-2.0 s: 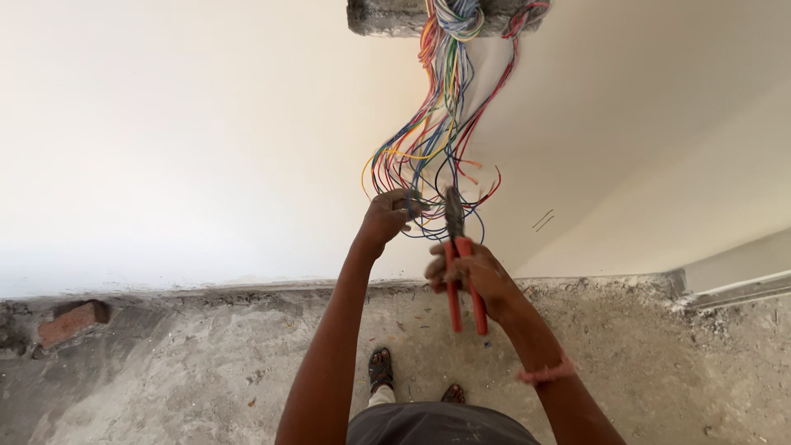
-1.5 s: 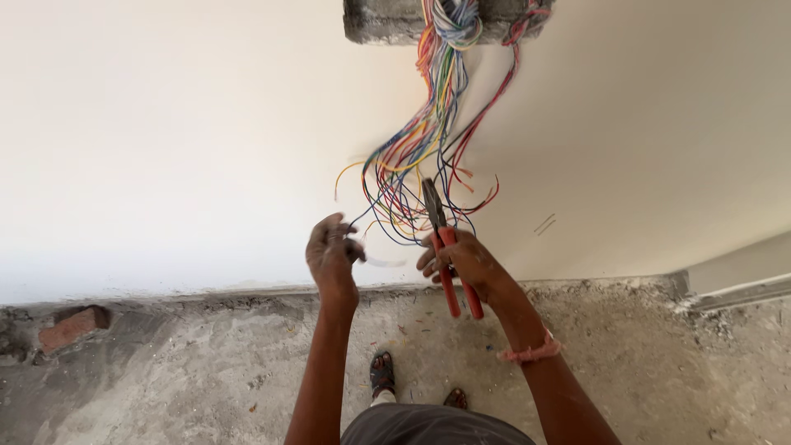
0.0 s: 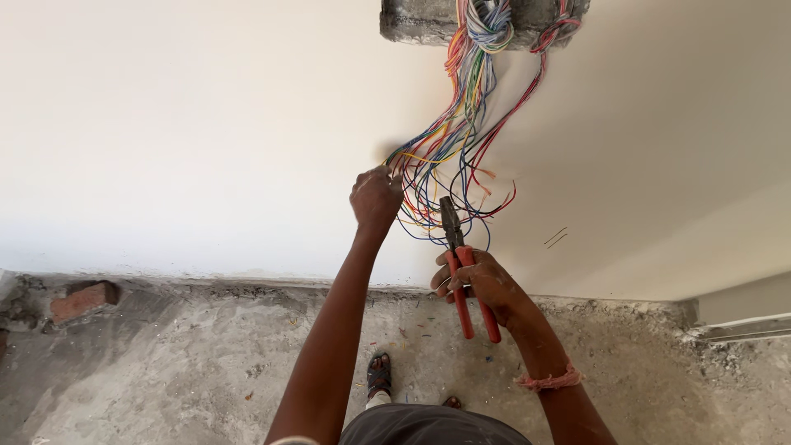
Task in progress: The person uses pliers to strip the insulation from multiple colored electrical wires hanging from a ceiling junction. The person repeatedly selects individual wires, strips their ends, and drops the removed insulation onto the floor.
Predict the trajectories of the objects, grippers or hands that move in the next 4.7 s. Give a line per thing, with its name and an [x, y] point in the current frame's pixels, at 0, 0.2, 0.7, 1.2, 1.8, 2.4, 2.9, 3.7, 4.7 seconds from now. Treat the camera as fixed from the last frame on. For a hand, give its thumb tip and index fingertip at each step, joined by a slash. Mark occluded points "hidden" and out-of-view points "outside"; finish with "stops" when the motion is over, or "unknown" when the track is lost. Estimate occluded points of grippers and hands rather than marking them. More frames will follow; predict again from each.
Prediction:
red-handled pliers: [462, 261] [459, 261] [460, 253] [426, 263] [450, 253] [459, 255] [459, 252] [433, 269] [435, 270]
bundle of multicolored wires: [442, 141] [440, 138] [427, 143] [426, 145] [431, 148] [435, 145] [429, 148] [422, 149] [429, 152]
red wire: hidden hidden hidden hidden hidden hidden hidden [311, 174] [363, 207]
left hand: [398, 173]/[390, 171] [397, 165]/[396, 164] [350, 172]/[352, 193] [300, 200]/[307, 207] [323, 205]/[319, 198] [381, 173]/[377, 167] [362, 174]/[353, 174] [290, 170]/[285, 189] [357, 221]/[351, 227]
right hand: [455, 281]/[442, 262] [453, 283]/[441, 263] [452, 271]/[438, 255] [419, 285]/[401, 259] [434, 263]/[425, 245] [442, 261]/[435, 245] [443, 260]/[437, 244] [417, 279]/[409, 270] [420, 274]/[409, 262]

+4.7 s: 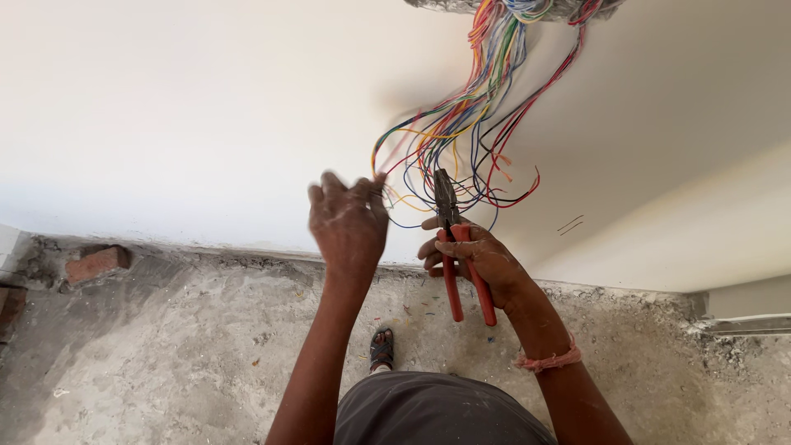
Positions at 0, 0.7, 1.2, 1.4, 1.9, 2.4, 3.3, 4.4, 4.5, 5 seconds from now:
red-handled pliers: [455, 240] [465, 241] [462, 242] [461, 242] [458, 242] [460, 242] [484, 235] [539, 178] [527, 184] [531, 203]
red wire: [389, 171] [388, 175] [394, 169] [399, 162] [372, 179] [377, 183] [419, 164] [392, 141] [405, 81] [471, 116]
left hand: [383, 184]/[376, 190] [405, 209]/[430, 199] [423, 181]/[413, 184] [426, 181]/[416, 185] [426, 212]/[425, 201] [436, 209]/[432, 205] [462, 193]/[454, 194] [369, 165]/[408, 193] [389, 78]/[435, 72] [513, 141]/[509, 109]
right hand: [440, 242]/[429, 230] [447, 240]/[441, 227] [443, 242]/[434, 227] [441, 243]/[433, 228] [439, 244]/[437, 235] [440, 245]/[441, 234] [460, 231]/[463, 226] [518, 197]/[495, 170] [502, 195]/[486, 173] [494, 202]/[507, 192]

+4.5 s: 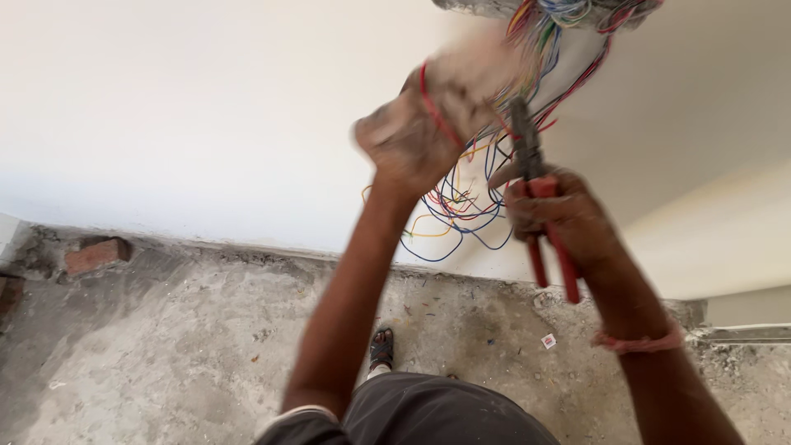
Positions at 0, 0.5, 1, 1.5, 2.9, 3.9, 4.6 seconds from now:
red-handled pliers: [538, 194] [540, 212] [589, 201] [519, 212] [503, 274] [516, 299] [520, 302]
red wire: [425, 93] [484, 123] [505, 144] [482, 136] [427, 205] [474, 198] [474, 198]
left hand: [409, 89]/[456, 85] [522, 150]/[519, 119] [570, 186]/[521, 190] [512, 178]/[478, 189] [436, 235]/[453, 240] [460, 284]/[469, 272] [476, 189]/[478, 188]
right hand: [513, 204]/[496, 182] [503, 211]/[515, 200] [579, 246]/[571, 205] [498, 218]/[502, 203] [488, 293]/[478, 261] [499, 283]/[487, 282] [505, 285]/[493, 285]

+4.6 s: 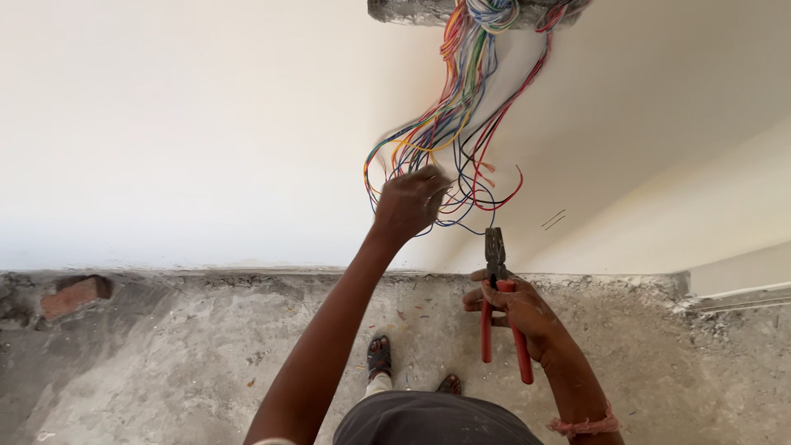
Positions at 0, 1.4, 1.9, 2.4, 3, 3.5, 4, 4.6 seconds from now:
red-handled pliers: [501, 297] [513, 260] [514, 285] [470, 259] [457, 244] [448, 243] [457, 248] [452, 237]
blue wire: [455, 161] [467, 214] [488, 219] [376, 190] [372, 188] [406, 194] [458, 208] [453, 202]
left hand: [444, 188]/[445, 188] [532, 351]/[532, 351] [595, 385]/[605, 379] [444, 214]/[442, 213] [420, 214]/[421, 211] [422, 215]/[414, 212] [416, 204]/[411, 237] [402, 219]/[401, 213]
right hand: [483, 282]/[473, 282] [498, 262]/[485, 256] [502, 277]/[489, 275] [451, 252]/[443, 251] [437, 242]/[438, 245] [428, 243]/[426, 244] [434, 253]/[443, 263] [448, 236]/[444, 233]

